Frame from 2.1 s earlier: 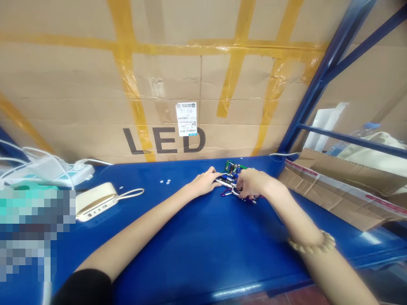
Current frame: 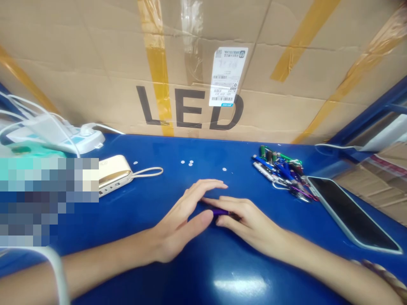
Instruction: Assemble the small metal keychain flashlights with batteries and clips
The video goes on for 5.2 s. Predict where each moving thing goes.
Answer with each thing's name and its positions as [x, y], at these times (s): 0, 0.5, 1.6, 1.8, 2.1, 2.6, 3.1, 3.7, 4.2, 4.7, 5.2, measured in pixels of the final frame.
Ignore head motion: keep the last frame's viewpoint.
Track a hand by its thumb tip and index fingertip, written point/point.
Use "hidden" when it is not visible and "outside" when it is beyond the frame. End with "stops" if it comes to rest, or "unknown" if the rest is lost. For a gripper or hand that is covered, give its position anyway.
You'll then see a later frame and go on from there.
purple keychain flashlight: [221, 213] [219, 209] [218, 212] [219, 211] [219, 214] [217, 216] [218, 216] [215, 213] [211, 201] [198, 185] [174, 165]
silver keychain flashlight: [263, 172] [263, 172] [263, 172] [263, 172] [263, 172] [263, 172] [263, 172] [263, 172] [262, 171] [261, 169] [257, 165]
left hand: [211, 206]/[224, 188] [201, 185]/[223, 178] [199, 194]/[222, 179] unknown
right hand: [212, 220]/[196, 201] [212, 214]/[201, 208] [209, 220]/[204, 219] [210, 218]/[205, 218] [208, 222]/[206, 221] [209, 225]/[200, 218] [208, 225]/[204, 224] [211, 217]/[199, 215] [216, 205]/[206, 195] [255, 169]/[255, 165] [255, 166]/[255, 166]

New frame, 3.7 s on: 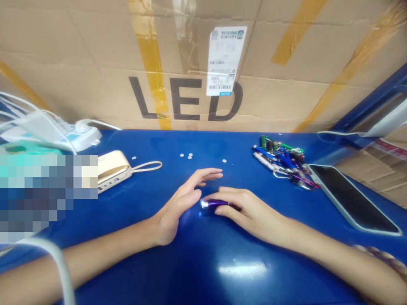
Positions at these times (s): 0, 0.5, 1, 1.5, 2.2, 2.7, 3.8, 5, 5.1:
purple keychain flashlight: [216, 203] [211, 192] [198, 177] [173, 157] [168, 161] stops
silver keychain flashlight: [263, 161] [264, 160] [264, 159] [260, 156] [221, 191] [220, 190] [218, 193] stops
left hand: [204, 187]/[223, 172] [208, 191]/[211, 171] [199, 177]/[201, 176] [177, 157]/[176, 150] [203, 171]/[222, 166] [194, 167]/[217, 163] [194, 167]/[217, 164] stops
right hand: [211, 208]/[199, 206] [216, 196]/[206, 186] [255, 158]/[255, 154] [256, 155]/[255, 155] [216, 193]/[205, 185] [215, 191]/[206, 184] [212, 196]/[204, 191] [210, 200]/[206, 197] [211, 200]/[206, 197]

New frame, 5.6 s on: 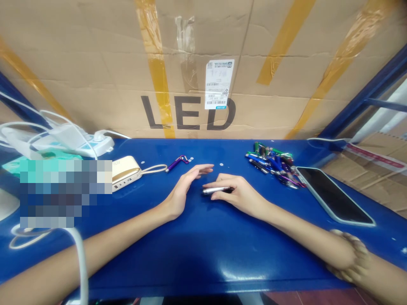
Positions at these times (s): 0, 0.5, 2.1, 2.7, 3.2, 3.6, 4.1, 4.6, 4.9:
silver keychain flashlight: [214, 190] [208, 185] [170, 167] stops
black flashlight body: hidden hidden [214, 181] [199, 168] [194, 178] [203, 181] [201, 180] [213, 184] [214, 182]
silver button battery: hidden hidden hidden hidden hidden hidden [238, 164] [228, 169] [225, 175]
left hand: [196, 169]/[214, 167] [213, 182]/[217, 173] [202, 173]/[201, 185] [189, 163]/[191, 176] [192, 169]/[194, 171] [202, 175]/[204, 168] [202, 177]/[210, 170] [222, 184]/[224, 180] [220, 181]/[226, 181]
right hand: [209, 196]/[202, 189] [212, 188]/[201, 176] [214, 190]/[203, 174] [233, 160]/[220, 163] [227, 177]/[219, 165] [237, 157]/[223, 162] [237, 162]/[228, 153] [227, 171]/[226, 167] [229, 179]/[224, 181]

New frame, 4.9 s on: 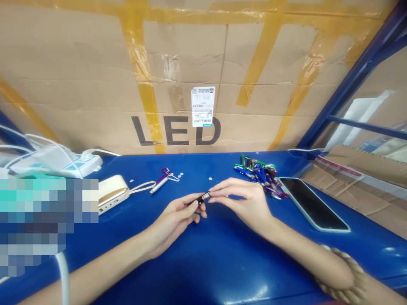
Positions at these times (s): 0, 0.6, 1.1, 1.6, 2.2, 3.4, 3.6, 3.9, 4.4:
black flashlight body: [200, 200] [199, 202] [196, 204] [194, 195] [195, 202] [194, 201] [192, 200] [193, 200] [188, 195]
left hand: [205, 200]/[211, 198] [205, 206]/[204, 198] [187, 200]/[203, 203] [193, 197]/[201, 193] [198, 205]/[201, 198] [195, 203]/[201, 197] [194, 201]/[198, 196] [192, 201]/[198, 197] [190, 196]/[193, 193]
right hand: [213, 198]/[208, 199] [224, 198]/[223, 197] [220, 200]/[224, 199] [214, 199]/[210, 193] [207, 204]/[204, 204] [207, 204]/[203, 200] [208, 202]/[208, 198] [206, 207]/[205, 202] [218, 194]/[216, 189]

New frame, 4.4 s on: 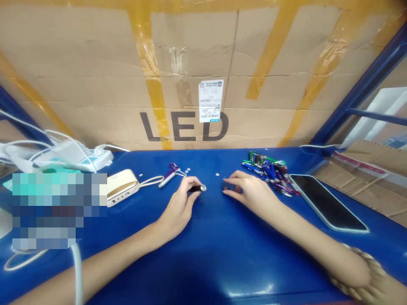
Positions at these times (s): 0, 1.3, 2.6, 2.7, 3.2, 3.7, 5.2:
black flashlight body: [196, 189] [202, 195] [205, 197] [204, 196] [203, 191] [202, 189] [200, 196]
left hand: [198, 190]/[201, 187] [205, 193]/[208, 192] [207, 198]/[210, 193] [206, 197]/[209, 192] [205, 192]/[208, 189] [205, 191]/[206, 187] [208, 198]/[210, 190]
right hand: [226, 190]/[223, 184] [220, 192]/[215, 186] [220, 200]/[216, 197] [222, 197]/[219, 196] [244, 165]/[239, 165] [285, 192]/[282, 192] [219, 196]/[212, 187]

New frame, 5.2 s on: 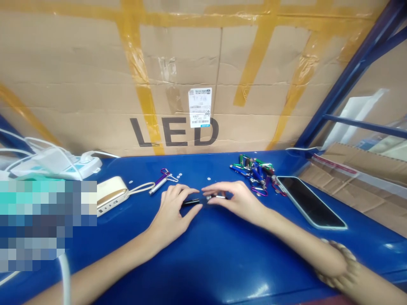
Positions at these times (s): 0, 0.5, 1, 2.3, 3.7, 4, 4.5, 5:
flashlight end cap with clip: [216, 197] [206, 200] [206, 199] [199, 203] [202, 204] [202, 206] [202, 203] [200, 202]
left hand: [198, 203]/[200, 195] [196, 201]/[201, 206] [194, 200]/[198, 202] [192, 199]/[204, 202] [197, 209]/[197, 213] [201, 206]/[199, 212] [199, 202]/[196, 203] [195, 199]/[193, 206]
right hand: [208, 201]/[201, 192] [204, 205]/[197, 197] [202, 208]/[198, 194] [196, 209]/[195, 200] [197, 210]/[204, 205] [202, 207]/[205, 208] [202, 211]/[192, 194] [202, 205]/[189, 193]

